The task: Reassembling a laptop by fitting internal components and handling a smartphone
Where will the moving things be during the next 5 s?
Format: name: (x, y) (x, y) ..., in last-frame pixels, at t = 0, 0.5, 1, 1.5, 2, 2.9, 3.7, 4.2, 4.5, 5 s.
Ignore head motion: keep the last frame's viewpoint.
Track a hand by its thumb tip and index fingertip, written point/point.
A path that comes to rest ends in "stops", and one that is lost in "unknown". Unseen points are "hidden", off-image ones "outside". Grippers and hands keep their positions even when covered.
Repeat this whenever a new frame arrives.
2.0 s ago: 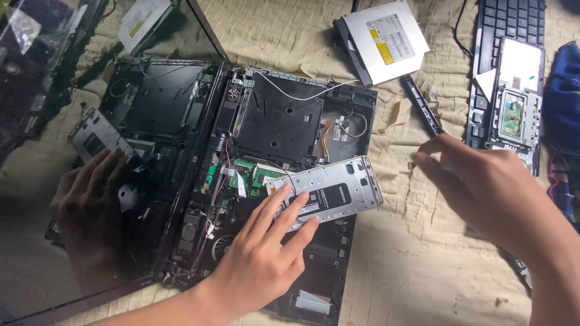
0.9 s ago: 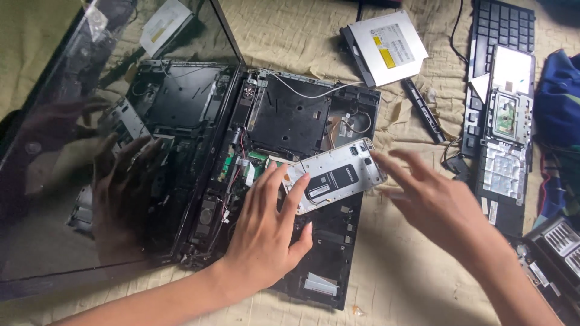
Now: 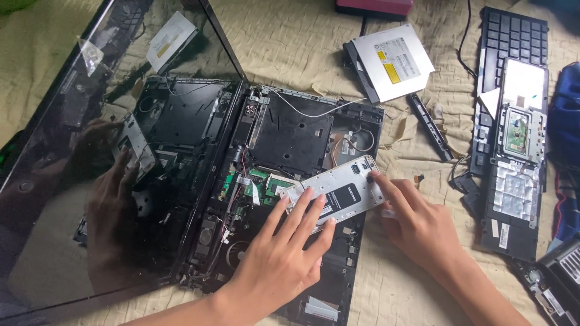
left hand: (314, 252)/(330, 223) (320, 254)/(331, 221) (316, 253)/(332, 223) (318, 254)/(331, 217) (320, 257)/(328, 217) (323, 258)/(332, 215) (322, 256)/(324, 209) (322, 254)/(319, 204) (318, 249)/(323, 206) (316, 249)/(326, 218)

